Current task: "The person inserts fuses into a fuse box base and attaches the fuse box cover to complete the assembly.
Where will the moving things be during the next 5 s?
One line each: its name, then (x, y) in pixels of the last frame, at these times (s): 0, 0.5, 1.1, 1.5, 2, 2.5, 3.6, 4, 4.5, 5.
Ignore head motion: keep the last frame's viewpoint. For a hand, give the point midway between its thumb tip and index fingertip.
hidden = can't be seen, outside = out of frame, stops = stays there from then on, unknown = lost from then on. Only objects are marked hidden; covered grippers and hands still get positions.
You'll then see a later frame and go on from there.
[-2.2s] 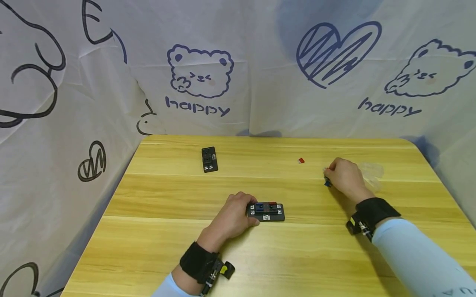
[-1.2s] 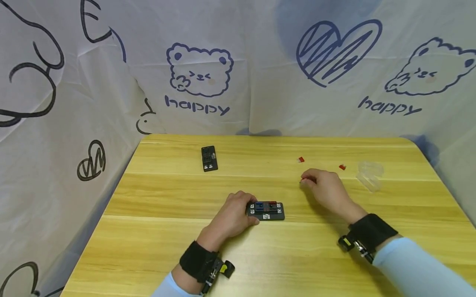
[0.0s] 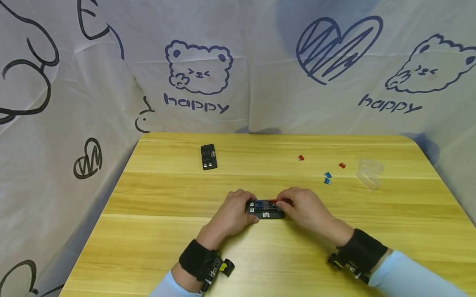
right hand: (273, 200) (272, 201) (271, 202) (270, 202) (269, 203) (269, 204) (269, 204) (269, 203) (271, 204) (297, 192)

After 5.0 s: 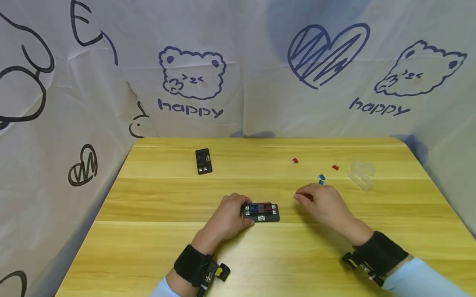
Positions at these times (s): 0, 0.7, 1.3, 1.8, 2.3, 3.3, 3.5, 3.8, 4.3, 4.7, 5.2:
clear plastic fuse box cover: (361, 181) (360, 179) (358, 179) (328, 178) (271, 194) (261, 202) stops
right hand: (291, 194) (351, 178) (357, 183) (326, 181) (275, 193) (264, 200) stops

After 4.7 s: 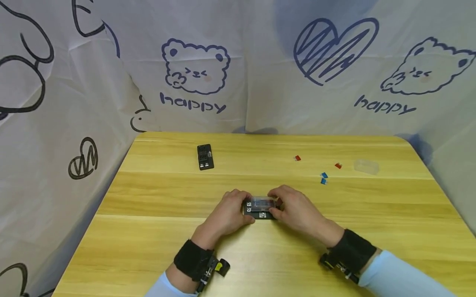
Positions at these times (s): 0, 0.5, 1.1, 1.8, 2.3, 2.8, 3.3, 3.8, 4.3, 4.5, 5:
black fuse box base: (263, 210) (263, 210) (262, 211) (263, 211) (263, 211) (263, 211) (263, 211) (263, 207) (262, 206) (259, 203) (241, 180)
clear plastic fuse box cover: (263, 202) (263, 202) (262, 202) (263, 203) (263, 203) (263, 204) (263, 204) (262, 200) (262, 200) (259, 197) (241, 174)
left hand: (251, 206) (253, 204) (251, 197) (251, 197) (251, 197) (251, 198) (253, 203) (250, 204) (249, 203) (247, 200) (231, 179)
right hand: (266, 201) (266, 201) (266, 199) (267, 200) (267, 200) (266, 201) (266, 201) (266, 198) (270, 197) (275, 197) (278, 199)

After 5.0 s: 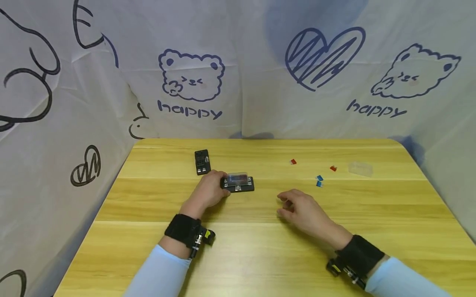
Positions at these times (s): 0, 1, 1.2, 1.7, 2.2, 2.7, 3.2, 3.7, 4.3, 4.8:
black fuse box base: (202, 162) (202, 162) (202, 162) (203, 162) (203, 162) (200, 175) (208, 197) (244, 210) (274, 218) (275, 218)
left hand: (228, 183) (221, 175) (219, 175) (204, 163) (209, 164) (205, 180) (203, 200) (233, 210) (262, 213) (260, 215)
right hand: (274, 201) (274, 202) (274, 202) (276, 203) (276, 203) (277, 203) (277, 203) (277, 203) (276, 215) (284, 203)

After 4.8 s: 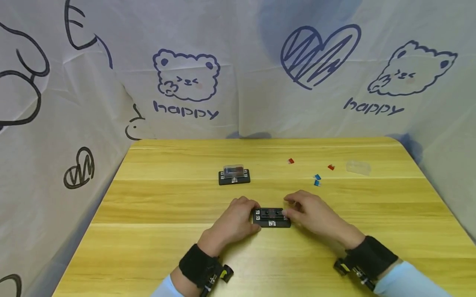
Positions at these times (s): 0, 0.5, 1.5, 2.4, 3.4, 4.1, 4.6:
blue blade fuse: (317, 182) (317, 182) (306, 187) (267, 205) (264, 209) stops
right hand: (281, 203) (314, 181) (301, 183) (265, 201) (263, 204) stops

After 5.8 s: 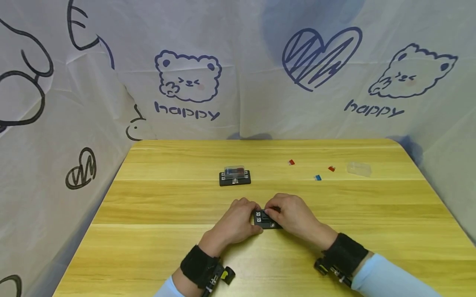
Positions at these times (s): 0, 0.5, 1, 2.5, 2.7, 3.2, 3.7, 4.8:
right hand: (262, 207) (262, 208) (262, 208) (302, 178) (314, 170) (326, 169) (321, 170) (311, 176)

